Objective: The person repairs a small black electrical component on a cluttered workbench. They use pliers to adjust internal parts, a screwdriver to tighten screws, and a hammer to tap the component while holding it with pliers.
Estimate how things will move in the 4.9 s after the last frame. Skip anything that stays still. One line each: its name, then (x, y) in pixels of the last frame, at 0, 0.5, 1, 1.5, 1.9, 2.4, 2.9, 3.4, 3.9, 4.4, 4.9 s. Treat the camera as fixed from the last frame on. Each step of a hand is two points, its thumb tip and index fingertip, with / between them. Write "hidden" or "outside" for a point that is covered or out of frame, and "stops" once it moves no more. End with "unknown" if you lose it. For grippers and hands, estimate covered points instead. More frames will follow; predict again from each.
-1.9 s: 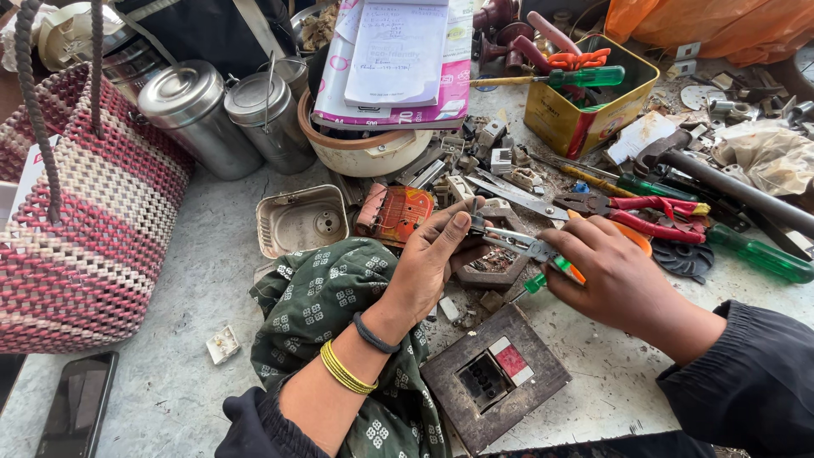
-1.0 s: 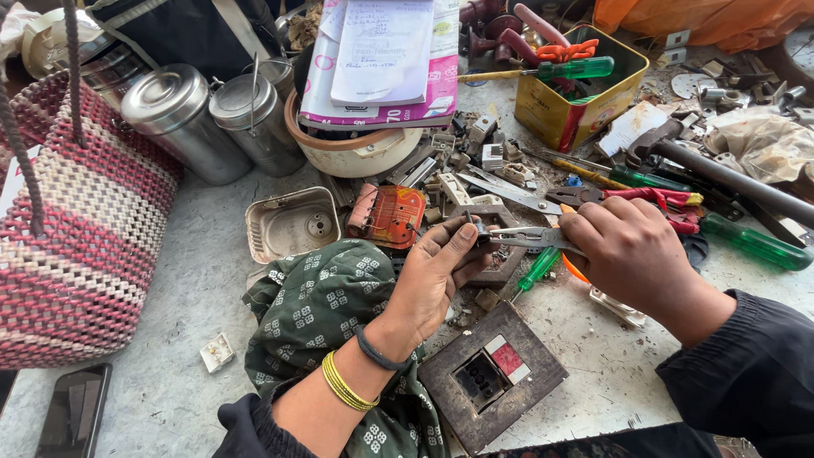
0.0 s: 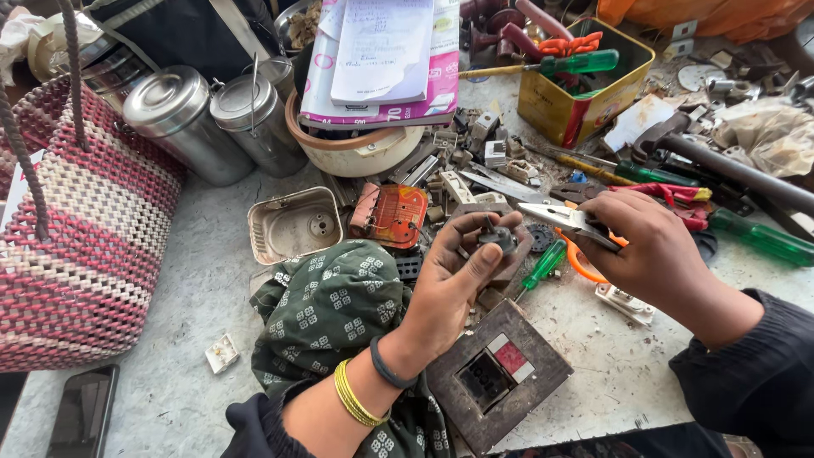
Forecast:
small round black electrical component: (496, 240) (482, 233) (470, 233) (470, 226) (469, 216) (474, 213) (470, 225) (472, 229) (475, 231) (475, 231) (455, 241)
silver needle-nose pliers: (579, 223) (560, 245) (550, 241) (549, 243) (553, 243) (556, 249) (558, 243) (555, 233) (553, 237) (553, 237) (535, 245)
left hand: (491, 251)/(497, 222) (482, 247)/(478, 218) (463, 239)/(464, 216) (461, 233)/(469, 205) (461, 226)/(463, 195) (462, 222)/(467, 203) (446, 211)/(474, 210) (451, 213)/(479, 216) (456, 216)/(483, 217) (453, 218)/(480, 215) (437, 226)/(460, 225)
right hand: (573, 240)/(582, 215) (563, 265)/(566, 236) (559, 260)/(567, 235) (564, 265)/(545, 250) (576, 261)/(554, 249) (580, 257)/(555, 247) (576, 267)/(564, 256) (573, 269)/(567, 240) (570, 268)/(566, 243) (570, 264)/(569, 240) (555, 275)/(560, 247)

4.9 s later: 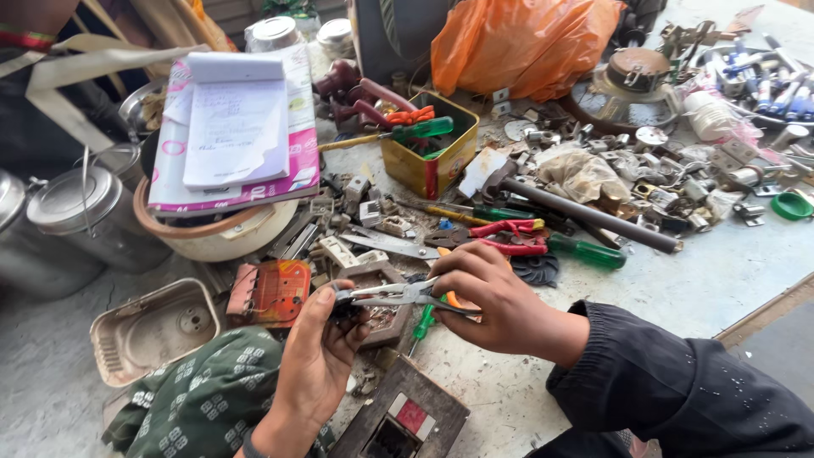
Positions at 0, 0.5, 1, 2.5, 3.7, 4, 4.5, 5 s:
small round black electrical component: (343, 305) (357, 312) (353, 320) (343, 324) (336, 325) (333, 325) (330, 330) (328, 334)
silver needle-nose pliers: (417, 294) (425, 299) (425, 309) (432, 323) (429, 320) (429, 320) (430, 317) (436, 319)
left hand: (323, 294)/(347, 287) (340, 302)/(357, 293) (334, 308)/(350, 301) (365, 315)/(366, 304) (359, 309)/(370, 300) (355, 309)/(369, 300) (349, 313)/(370, 297) (346, 312)/(363, 295)
right hand: (440, 318)/(437, 291) (441, 318)/(433, 284) (442, 321)/(436, 293) (451, 335)/(421, 298) (447, 337)/(429, 293) (448, 338)/(433, 296) (451, 337)/(438, 294) (454, 337)/(444, 291)

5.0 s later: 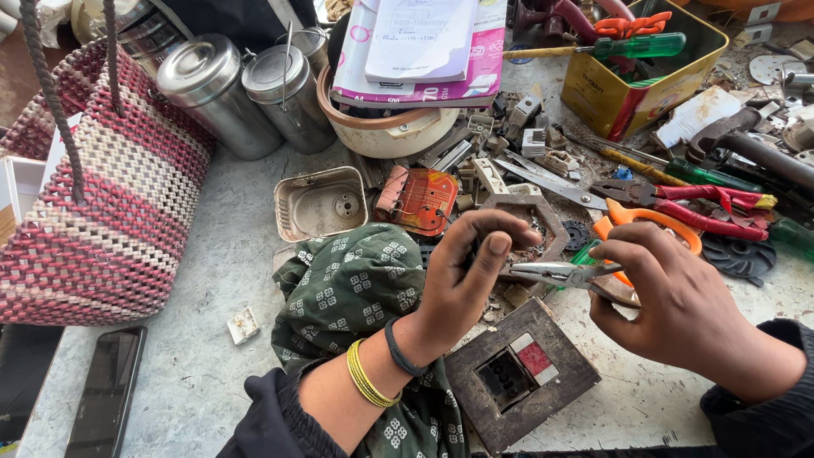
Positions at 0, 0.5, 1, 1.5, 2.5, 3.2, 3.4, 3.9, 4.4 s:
small round black electrical component: (472, 254) (484, 230) (497, 218) (493, 236) (475, 241) (478, 249) (476, 251) (463, 235) (466, 242)
silver needle-nose pliers: (580, 276) (580, 246) (599, 247) (568, 269) (546, 275) (555, 276) (558, 271) (554, 261) (554, 271)
left hand: (497, 239)/(516, 228) (467, 220)/(483, 192) (498, 223)/(499, 197) (477, 229)/(498, 204) (497, 243)/(499, 208) (513, 253)/(504, 230) (509, 252)/(503, 232) (494, 235)/(488, 217) (499, 252)/(488, 220)
right hand: (595, 300)/(601, 249) (597, 281)/(598, 242) (606, 265)/(597, 250) (585, 296)/(572, 275) (563, 309)/(555, 276) (559, 307)/(575, 283) (574, 301)/(585, 286) (585, 301)/(559, 280) (601, 324)/(541, 278)

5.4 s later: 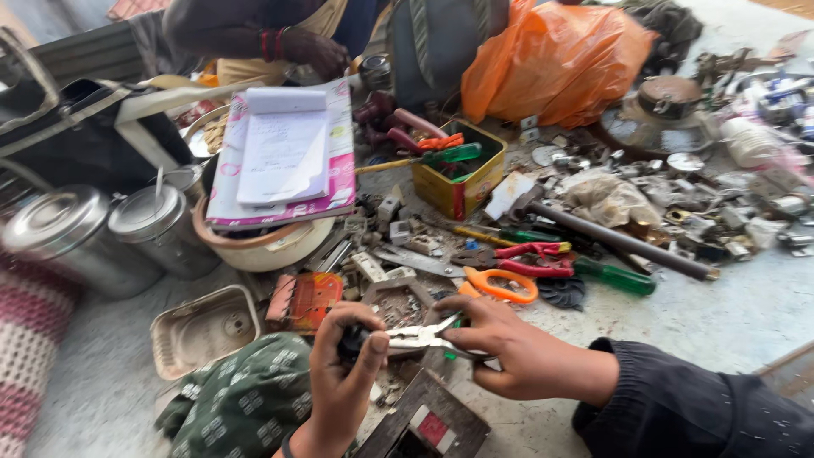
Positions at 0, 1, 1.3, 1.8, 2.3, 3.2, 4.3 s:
small round black electrical component: (354, 341) hidden hidden (360, 350) hidden hidden (375, 361)
silver needle-nose pliers: (432, 336) (443, 333) (442, 333) (461, 358) (459, 350) (441, 367) (457, 382)
left hand: (379, 333)/(376, 327) (362, 326)/(383, 322) (360, 324)/(382, 322) (383, 336)/(396, 333) (366, 320)/(386, 329) (370, 320)/(388, 328) (417, 360)/(402, 349)
right hand: (480, 373)/(452, 352) (483, 366)/(464, 343) (470, 364)/(464, 324) (479, 384)/(462, 349) (472, 385)/(454, 344) (471, 423)/(449, 355) (474, 416)/(456, 373)

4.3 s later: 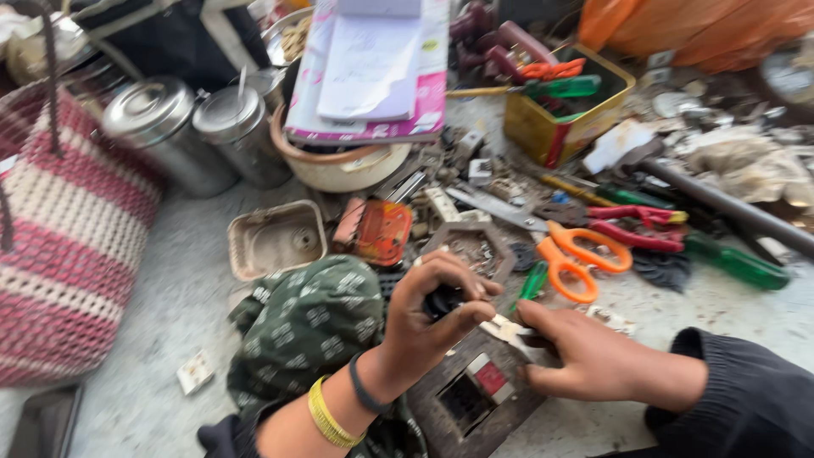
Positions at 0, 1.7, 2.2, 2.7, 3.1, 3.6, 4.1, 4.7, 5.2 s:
small round black electrical component: (444, 300) (444, 249) (455, 235) (465, 222) (425, 255) (439, 244) (464, 251) (466, 249) (480, 259)
silver needle-nose pliers: (515, 336) (533, 278) (528, 281) (522, 285) (516, 289) (548, 250) (583, 211) (603, 211) (590, 241)
left hand: (489, 308)/(474, 293) (464, 239)/(476, 239) unknown
right hand: (529, 372)/(515, 326) (548, 303)/(543, 283) unknown

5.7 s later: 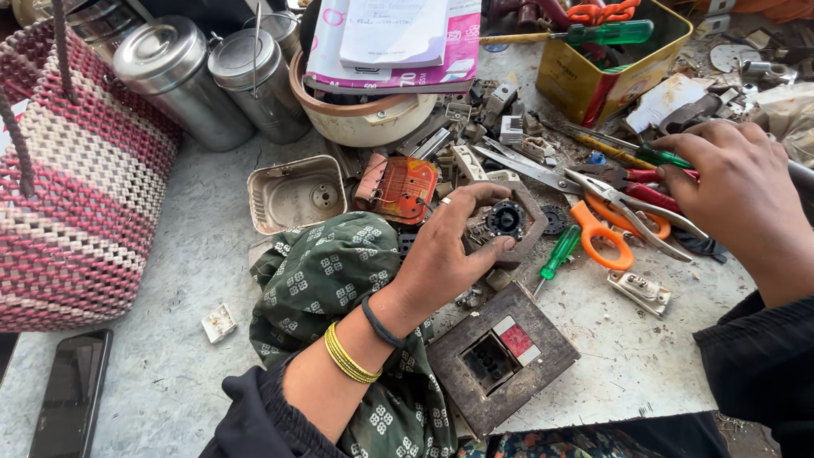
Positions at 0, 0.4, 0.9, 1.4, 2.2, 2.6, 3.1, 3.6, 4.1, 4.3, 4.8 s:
small round black electrical component: (505, 219) (508, 219) (533, 242) (527, 254) (480, 222) (484, 223) (478, 217) (475, 220) (476, 220) (470, 218) (478, 222)
small green-handled screwdriver: (549, 270) (549, 270) (549, 270) (549, 270) (579, 230) (570, 235) (553, 244) stops
left hand: (510, 244)/(504, 193) (510, 245)/(516, 198) (524, 273)/(537, 216) (534, 290)/(536, 233) (459, 209)/(493, 192) (467, 216)/(495, 195) (492, 223)/(498, 191) (466, 211)/(490, 194) (491, 228)/(492, 204) (472, 214)/(487, 201) (489, 224)/(496, 208)
right hand: (671, 173)/(669, 146) (662, 173)/(658, 147) (558, 274)/(553, 214) (560, 278)/(553, 234) (606, 251)/(583, 209) (577, 271)/(544, 224) (575, 279)/(535, 237) (578, 285)/(533, 240) (577, 286)/(526, 241) (578, 283)/(534, 236) (579, 287)/(539, 242)

